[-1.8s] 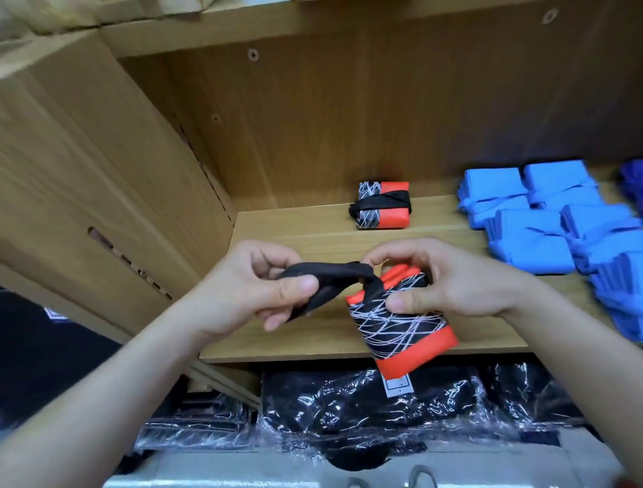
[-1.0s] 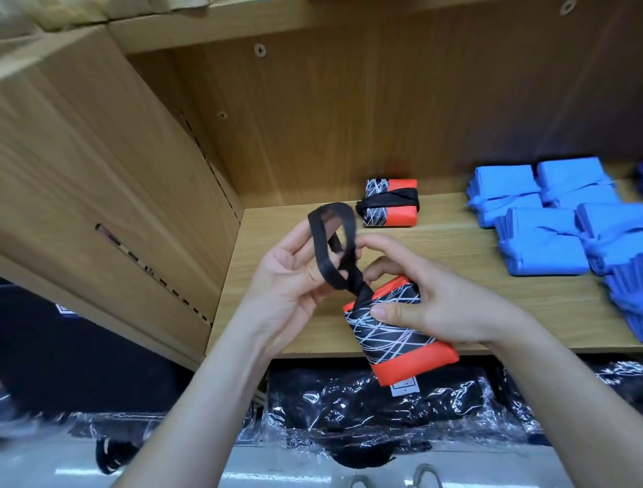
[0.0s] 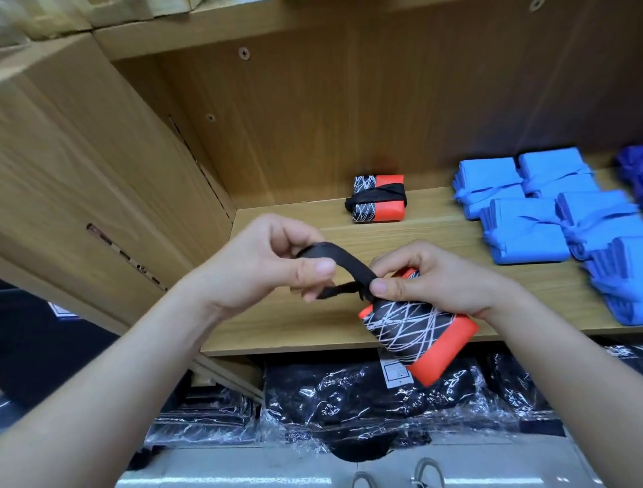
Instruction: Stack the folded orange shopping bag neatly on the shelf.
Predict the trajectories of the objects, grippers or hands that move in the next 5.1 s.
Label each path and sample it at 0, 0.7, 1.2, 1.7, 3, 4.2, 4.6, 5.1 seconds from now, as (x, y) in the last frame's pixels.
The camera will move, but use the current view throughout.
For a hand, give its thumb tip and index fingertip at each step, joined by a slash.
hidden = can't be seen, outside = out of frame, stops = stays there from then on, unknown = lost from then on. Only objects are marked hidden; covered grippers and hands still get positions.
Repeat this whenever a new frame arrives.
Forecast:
orange shopping bag with black handles: (418, 330) (393, 336) (414, 348) (401, 308) (376, 268) (388, 269) (398, 291) (371, 272)
left hand: (343, 270)/(322, 280) (348, 263)/(352, 218) (324, 287)/(333, 207) (358, 325)/(333, 310) (351, 272)/(341, 252) (352, 301)/(390, 264) (360, 269)/(404, 273) (380, 262)/(347, 206)
right hand: (366, 285)/(358, 294) (356, 318)/(331, 271) (365, 320)/(366, 308) (387, 278)/(367, 258) (371, 262)/(393, 238) (399, 251)/(405, 242) (374, 251)/(373, 269) (396, 229)/(380, 245)

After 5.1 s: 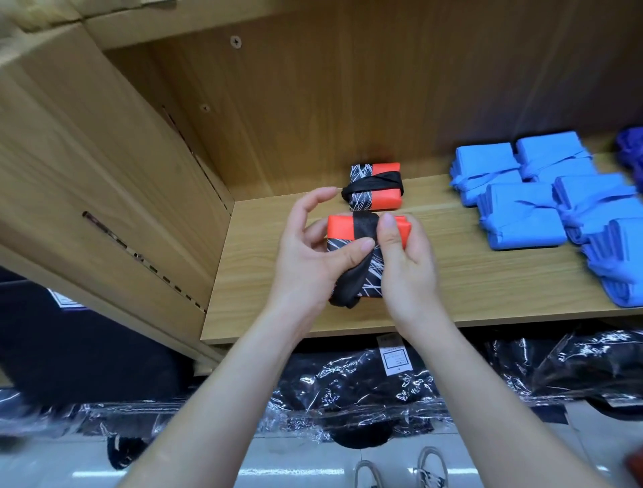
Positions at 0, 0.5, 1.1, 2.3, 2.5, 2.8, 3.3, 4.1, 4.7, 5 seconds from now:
orange shopping bag with black handles: (364, 256) (368, 240) (347, 266) (365, 256) (375, 252) (314, 207) (337, 191) (329, 194) stops
orange shopping bag with black handles: (375, 186) (375, 186) (375, 186) (375, 186) (375, 186) (375, 186) (390, 182) (382, 184) stops
left hand: (372, 245)/(339, 190) (371, 251)/(350, 231) (351, 234)/(349, 222) (340, 227)/(356, 223) (373, 251)/(364, 215) (307, 210)/(289, 182) (331, 192)/(313, 177) (335, 213)/(318, 188) (361, 239)/(367, 235) (463, 333)/(481, 329)
right hand: (387, 212)/(373, 229) (409, 220)/(399, 220) (356, 218)/(348, 215) (368, 267)/(363, 224) (380, 254)/(378, 222) (384, 225)/(387, 180) (385, 201)/(379, 173) (386, 203)/(371, 175) (475, 252)/(460, 240) outside

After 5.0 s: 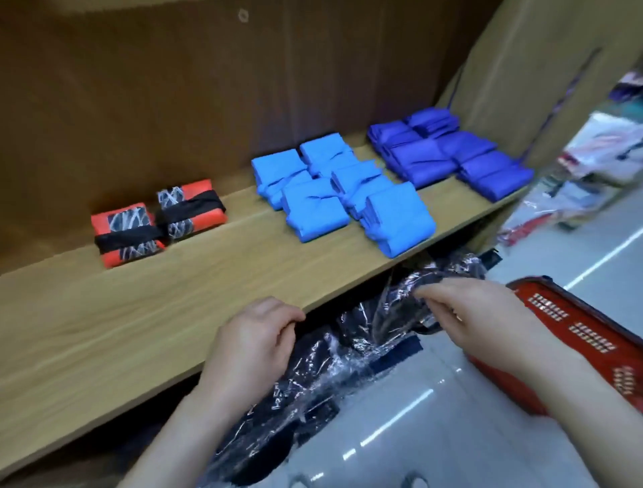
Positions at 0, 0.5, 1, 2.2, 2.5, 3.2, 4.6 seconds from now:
orange shopping bag with black handles: hidden (538, 356) (538, 356) (589, 343) outside outside outside
left hand: (290, 328)/(303, 319) (499, 383)/(508, 377) (590, 325)/(596, 330) (589, 333)/(585, 331) outside outside (638, 284)/outside
right hand: (429, 303)/(417, 300) outside outside (627, 349)/(624, 347) outside outside outside

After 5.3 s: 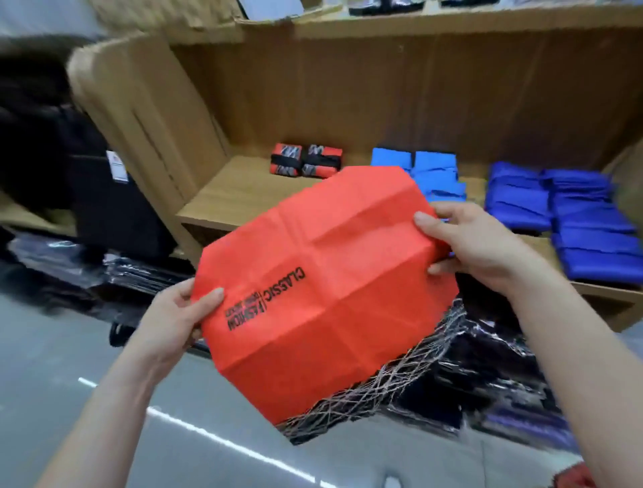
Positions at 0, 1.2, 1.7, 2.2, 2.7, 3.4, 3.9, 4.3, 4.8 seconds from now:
orange shopping bag with black handles: (327, 297) (263, 185) (264, 180) (265, 181) (260, 182) (253, 190) (257, 200) (256, 201) (247, 198)
left hand: (225, 295)/(229, 291) (187, 229)/(209, 211) (214, 207)/(205, 204) (210, 208)/(221, 199) (212, 227)/(220, 197) (205, 194)/(208, 197) (211, 200)/(195, 207) (210, 211)/(223, 202) (201, 205)/(201, 203)
right hand: (411, 218)/(402, 224) (296, 229)/(294, 206) (299, 211)/(303, 213) (304, 212)/(307, 200) (273, 220)/(287, 205) (300, 207)/(301, 206) (306, 202)/(324, 196) (284, 214)/(296, 212) (286, 205)/(293, 211)

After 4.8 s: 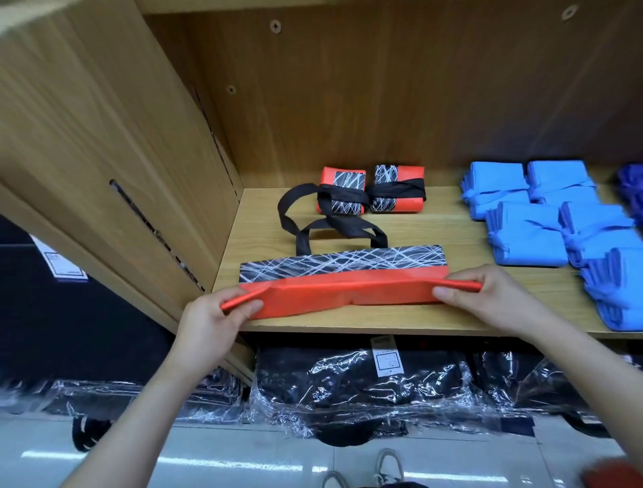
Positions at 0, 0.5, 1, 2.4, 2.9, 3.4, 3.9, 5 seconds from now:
orange shopping bag with black handles: (346, 284) (339, 298) (346, 297) (352, 299) (328, 265) (326, 271) (332, 277) (350, 291)
left hand: (259, 302)/(262, 303) (256, 305)/(235, 274) (298, 329)/(298, 302) (326, 344)/(335, 297) (327, 283)/(316, 290) (328, 287)/(304, 232) (330, 298)/(325, 268) (345, 294)/(334, 282)
right hand: (428, 292)/(425, 293) (411, 271)/(436, 266) (401, 270)/(416, 228) (361, 285)/(362, 248) (349, 275)/(349, 255) (344, 279)/(349, 258) (331, 270)/(357, 242) (361, 277)/(353, 259)

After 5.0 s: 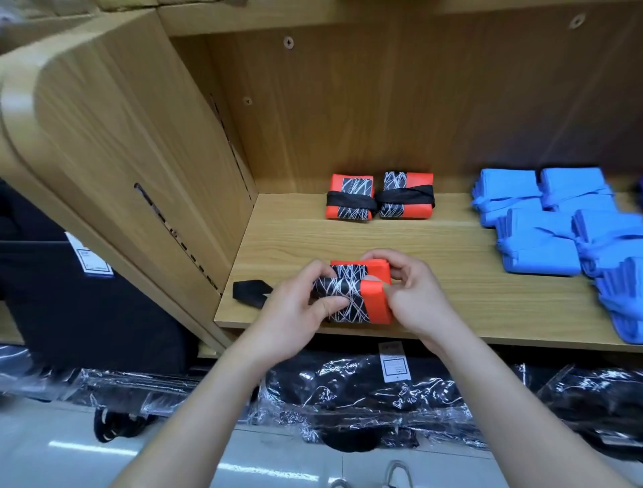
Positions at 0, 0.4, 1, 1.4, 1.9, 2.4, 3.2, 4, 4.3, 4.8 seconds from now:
orange shopping bag with black handles: (354, 293) (362, 300) (375, 306) (365, 314) (388, 297) (418, 271) (408, 262) (435, 290) (444, 294) (437, 291)
left hand: (349, 295)/(338, 283) (355, 291)/(349, 266) (379, 291)/(374, 281) (366, 303)/(375, 285) (357, 343)/(370, 281) (325, 335)/(306, 324) (298, 254)/(334, 243) (356, 319)/(377, 262) (362, 297)/(377, 274) (378, 288)/(364, 285)
right hand: (365, 280)/(357, 262) (375, 245)/(353, 271) (405, 270)/(393, 273) (367, 307)/(353, 292) (363, 325)/(381, 303) (398, 291)/(416, 277) (387, 282)/(398, 244) (417, 288)/(409, 279) (431, 289)/(418, 288) (419, 290)/(405, 285)

